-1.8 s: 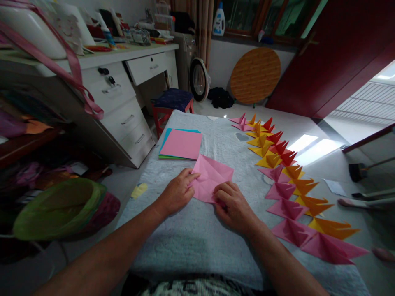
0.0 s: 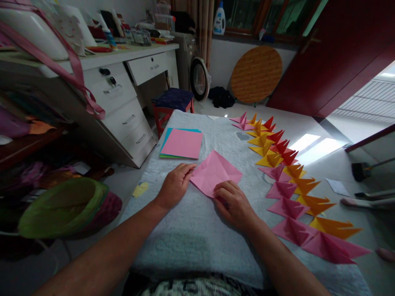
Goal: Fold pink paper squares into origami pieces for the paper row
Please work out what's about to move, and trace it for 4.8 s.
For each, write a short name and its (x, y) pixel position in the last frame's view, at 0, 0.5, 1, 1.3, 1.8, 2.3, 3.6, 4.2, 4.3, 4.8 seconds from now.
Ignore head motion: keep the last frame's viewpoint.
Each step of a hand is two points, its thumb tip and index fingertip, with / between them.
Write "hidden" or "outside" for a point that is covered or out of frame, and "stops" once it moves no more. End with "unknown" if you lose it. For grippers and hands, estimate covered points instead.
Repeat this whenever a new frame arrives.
left hand: (191, 173)/(199, 168) (193, 185)/(195, 180) (192, 180)/(193, 181) (193, 179)/(193, 180) (192, 177)/(192, 178) (191, 176)/(191, 178) (210, 203)/(212, 188) (209, 205)/(210, 186) (210, 205)/(209, 187) (208, 207)/(204, 185)
right hand: (216, 198)/(214, 201) (220, 189)/(221, 193) (223, 183)/(223, 188) (224, 182)/(224, 186) (224, 180)/(224, 184) (225, 180)/(224, 182) (225, 179)/(224, 176) stops

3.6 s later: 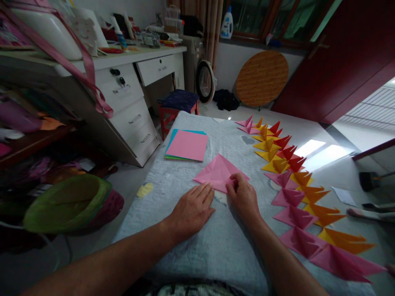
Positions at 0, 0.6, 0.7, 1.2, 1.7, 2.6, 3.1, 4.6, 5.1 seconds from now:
left hand: (214, 207)/(216, 192) (213, 209)/(214, 190) (213, 209)/(213, 190) (211, 211)/(208, 188) (210, 210)/(205, 187) (196, 184)/(200, 180) (214, 209)/(217, 193) (216, 212)/(213, 188) (209, 204)/(208, 190)
right hand: (230, 183)/(228, 180) (230, 183)/(229, 180) (230, 183)/(229, 180) (229, 183)/(229, 180) (229, 184)/(229, 181) (230, 184)/(231, 175) (231, 183)/(232, 174) (218, 200)/(214, 189) (223, 209)/(222, 192)

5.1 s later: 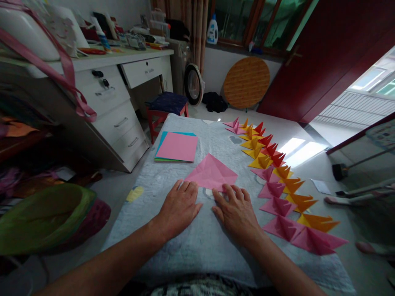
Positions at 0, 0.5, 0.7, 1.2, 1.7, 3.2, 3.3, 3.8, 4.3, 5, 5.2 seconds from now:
left hand: (201, 202)/(199, 189) (198, 201)/(194, 191) (198, 197)/(189, 189) (204, 198)/(214, 186) (193, 196)/(200, 195) (189, 188)/(190, 188) (191, 188)/(191, 188) (192, 185)/(191, 187) stops
right hand: (214, 206)/(213, 190) (229, 209)/(229, 196) (229, 197)/(230, 194) (220, 195)/(215, 194) (236, 190)/(228, 180) (218, 188)/(218, 196) (218, 188)/(220, 196) (221, 185)/(224, 192) (220, 183)/(225, 189) stops

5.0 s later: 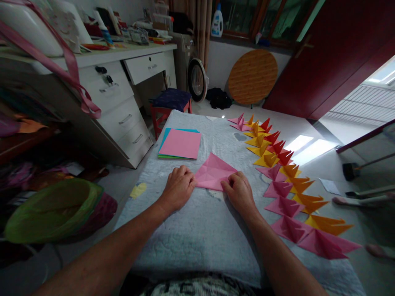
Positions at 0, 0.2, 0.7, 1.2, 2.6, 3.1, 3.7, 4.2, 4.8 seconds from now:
left hand: (196, 181)/(194, 184) (195, 181)/(193, 185) (196, 184)/(194, 185) (197, 186)/(204, 180) (216, 212)/(221, 200) (216, 214)/(218, 194) (209, 198)/(211, 185) (202, 182)/(206, 180) (200, 180)/(202, 177)

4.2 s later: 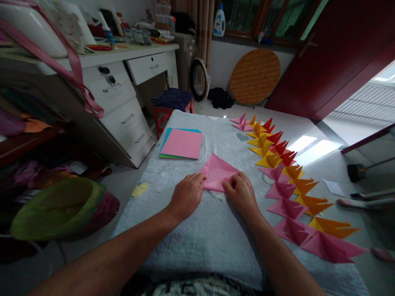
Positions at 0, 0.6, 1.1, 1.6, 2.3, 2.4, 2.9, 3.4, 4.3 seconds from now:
left hand: (203, 182)/(207, 180) (201, 180)/(204, 177) (213, 196)/(220, 188) (220, 214)/(222, 194) (220, 215)/(223, 195) (220, 215)/(223, 195) (219, 214)/(221, 190) stops
right hand: (225, 181)/(230, 188) (227, 180)/(230, 187) (227, 180)/(230, 186) (229, 179)/(231, 185) (230, 181)/(231, 177) (230, 181)/(231, 176) (230, 183)/(236, 165) (232, 181)/(232, 184) (230, 180)/(236, 164)

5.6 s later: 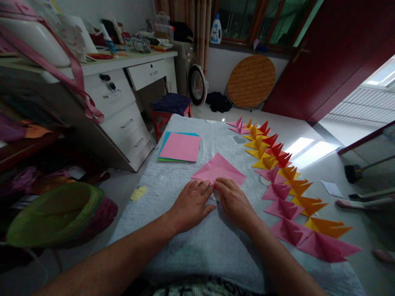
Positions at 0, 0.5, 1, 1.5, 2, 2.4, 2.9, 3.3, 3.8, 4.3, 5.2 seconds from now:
left hand: (215, 207)/(215, 187) (198, 184)/(201, 177) (196, 176)/(195, 178) (196, 176)/(195, 178) (191, 174)/(190, 176) (196, 176)/(191, 174) (189, 174)/(188, 173) (197, 178)/(193, 172) (195, 177)/(192, 172) (197, 186)/(200, 185) (195, 191)/(202, 184)
right hand: (222, 191)/(211, 187) (208, 197)/(206, 185) (203, 199)/(203, 185) (200, 199)/(200, 182) (196, 202)/(198, 182) (196, 202)/(199, 182) (196, 202)/(199, 182) (196, 201)/(199, 182) (197, 201)/(199, 182) (198, 200)/(200, 182) (224, 212)/(227, 193)

